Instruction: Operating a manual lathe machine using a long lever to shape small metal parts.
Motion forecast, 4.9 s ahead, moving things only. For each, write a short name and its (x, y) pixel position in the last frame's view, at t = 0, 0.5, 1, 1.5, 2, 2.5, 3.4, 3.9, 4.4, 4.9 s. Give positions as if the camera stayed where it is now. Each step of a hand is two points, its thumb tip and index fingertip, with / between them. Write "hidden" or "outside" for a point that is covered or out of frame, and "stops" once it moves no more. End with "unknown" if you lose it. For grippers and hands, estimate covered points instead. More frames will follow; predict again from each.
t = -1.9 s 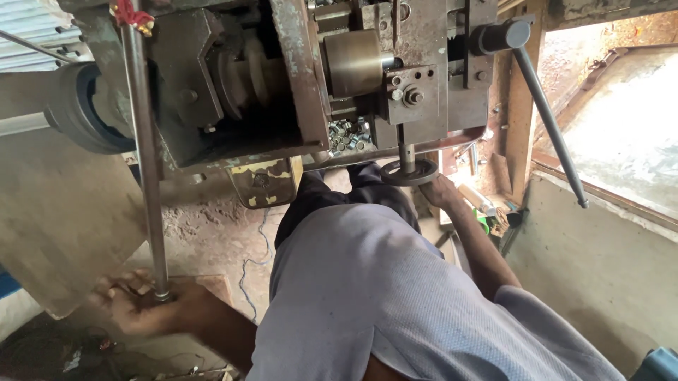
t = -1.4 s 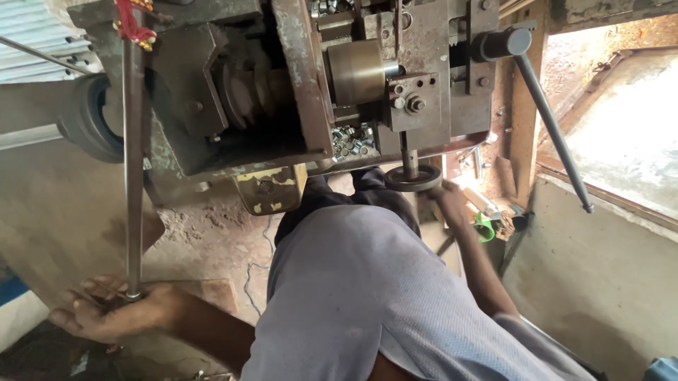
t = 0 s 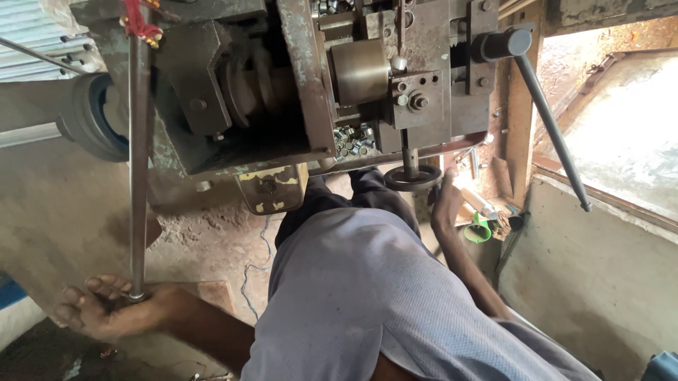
left hand: (116, 283)/(84, 294) (87, 317)/(72, 291) (127, 277)/(77, 297) (99, 310)/(82, 291) (96, 303)/(84, 292) (99, 312)/(81, 290) (77, 313)/(58, 295) (74, 303)/(59, 289) (78, 308)/(62, 290) (100, 322)/(77, 287)
right hand: (452, 173)/(428, 191) (424, 197)/(414, 194) (387, 186)/(387, 182) (395, 193)/(396, 195) (462, 165)/(436, 187) (416, 178)/(401, 188) (382, 185)/(384, 187) (411, 185)/(401, 202) (460, 163)/(433, 186) (411, 177)/(403, 189)

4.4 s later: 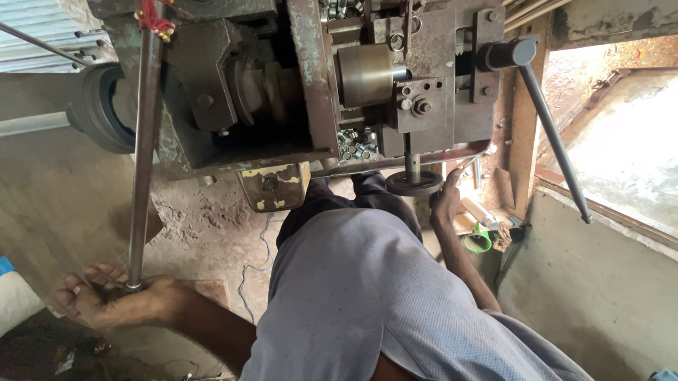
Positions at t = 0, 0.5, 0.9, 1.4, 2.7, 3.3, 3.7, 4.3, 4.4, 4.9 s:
left hand: (76, 303)/(61, 285) (98, 318)/(76, 282) (107, 321)/(78, 283) (134, 302)/(73, 298) (82, 314)/(66, 282) (84, 312)/(67, 282) (106, 296)/(86, 284) (104, 319)/(72, 282) (105, 318)/(75, 279) (92, 320)/(74, 276)
right hand: (461, 172)/(434, 194) (412, 184)/(403, 196) (422, 197)/(413, 197) (388, 191)/(389, 191) (461, 169)/(432, 185) (431, 188)/(423, 188) (399, 182)/(394, 182) (389, 198)/(389, 200) (422, 184)/(410, 199) (460, 171)/(434, 193)

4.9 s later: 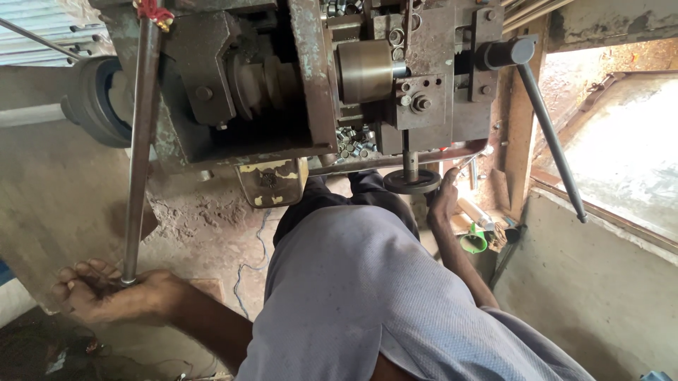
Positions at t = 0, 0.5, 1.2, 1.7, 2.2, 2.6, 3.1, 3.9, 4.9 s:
left hand: (83, 316)/(65, 271) (108, 309)/(77, 280) (102, 310)/(91, 273) (72, 307)/(60, 275) (78, 308)/(70, 275) (77, 312)/(66, 278) (77, 298)/(72, 270) (84, 315)/(65, 273) (80, 316)/(67, 275)
right hand: (457, 171)/(432, 193) (407, 184)/(401, 187) (405, 184)/(397, 183) (392, 191)/(393, 189) (461, 172)/(428, 180) (458, 171)/(425, 178) (432, 187)/(424, 190) (427, 192)/(418, 191) (461, 169)/(426, 176)

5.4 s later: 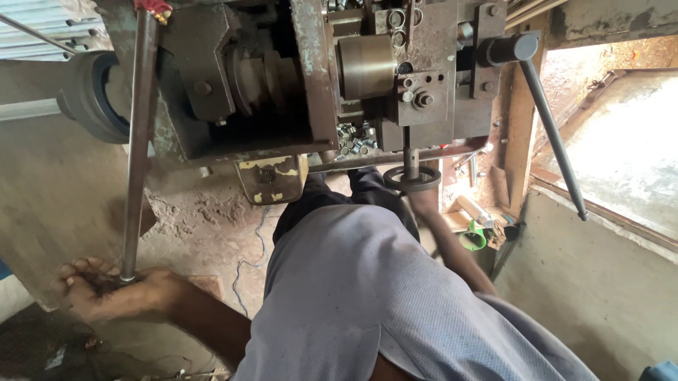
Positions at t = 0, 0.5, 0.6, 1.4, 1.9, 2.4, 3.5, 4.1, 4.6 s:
left hand: (91, 315)/(66, 272) (112, 268)/(91, 281) (122, 291)/(69, 280) (83, 306)/(65, 267) (73, 306)/(61, 271) (103, 278)/(70, 276) (78, 315)/(66, 277) (80, 310)/(69, 278) (84, 312)/(71, 276)
right hand: (406, 184)/(402, 184) (408, 182)/(400, 181) (399, 183)/(395, 184) (456, 169)/(427, 174) (457, 169)/(427, 185) (422, 198)/(415, 199) (426, 183)/(410, 193) (462, 170)/(430, 175) (394, 180)/(395, 183)

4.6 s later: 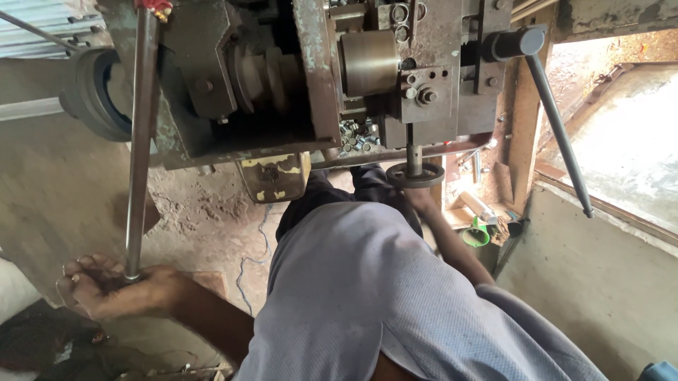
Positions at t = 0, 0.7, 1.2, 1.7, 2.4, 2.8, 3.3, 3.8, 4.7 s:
long steel lever with red thread: (141, 132) (137, 132) (137, 132) (139, 134) (140, 133) (154, 147) (145, 151) (135, 158) (124, 166)
round metal handwheel: (415, 175) (413, 175) (414, 176) (415, 177) (411, 172) (414, 169) (420, 158) (410, 159) (407, 158)
left hand: (83, 307)/(70, 271) (126, 306)/(66, 283) (71, 302)/(63, 277) (74, 303)/(63, 278) (91, 268)/(67, 277) (84, 277)/(76, 272) (73, 284)/(69, 280) (67, 297)/(59, 293) (73, 295)/(65, 292)
right hand: (396, 175)/(396, 179) (385, 187)/(385, 184) (395, 190)/(391, 197) (462, 168)/(430, 171) (383, 182)/(386, 177) (387, 181)/(387, 184) (422, 162)/(417, 164) (384, 157)/(386, 155) (385, 142)/(383, 147)

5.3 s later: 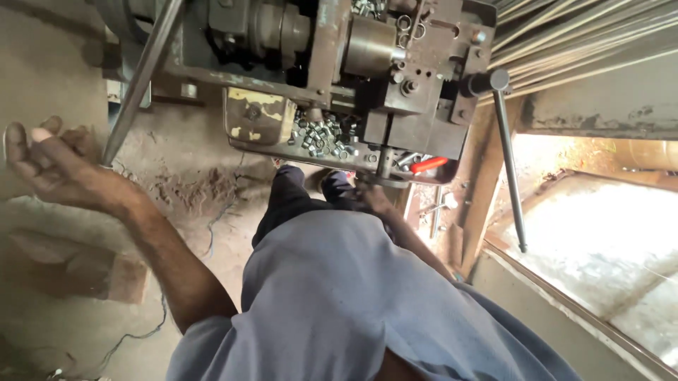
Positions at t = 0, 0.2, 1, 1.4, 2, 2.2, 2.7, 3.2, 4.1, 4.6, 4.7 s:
long steel lever with red thread: (151, 53) (161, 42) (173, 65) (208, 56) (191, 76) (185, 84) (168, 104) (186, 68) (169, 95) (180, 69) (197, 52)
round metal handwheel: (381, 179) (378, 178) (358, 165) (362, 186) stops
left hand: (47, 143)/(26, 134) (88, 137)/(67, 123) (206, 149)/(206, 127) (233, 112)/(233, 92) (227, 116)/(232, 95) (213, 120)/(220, 95) (179, 153)/(184, 127) (182, 159)/(168, 133) (180, 178)/(163, 156) (196, 175)/(167, 156) (209, 175)/(179, 149)
right hand: (362, 186)/(357, 184) (394, 194)/(380, 198) (343, 213)/(343, 201) (383, 149)/(447, 108) (380, 258)/(385, 256) (380, 264)/(379, 258) (365, 264)/(368, 261) (392, 221)/(396, 225) (414, 25)/(401, 14) (406, 31)/(395, 23) (404, 40)/(389, 36)

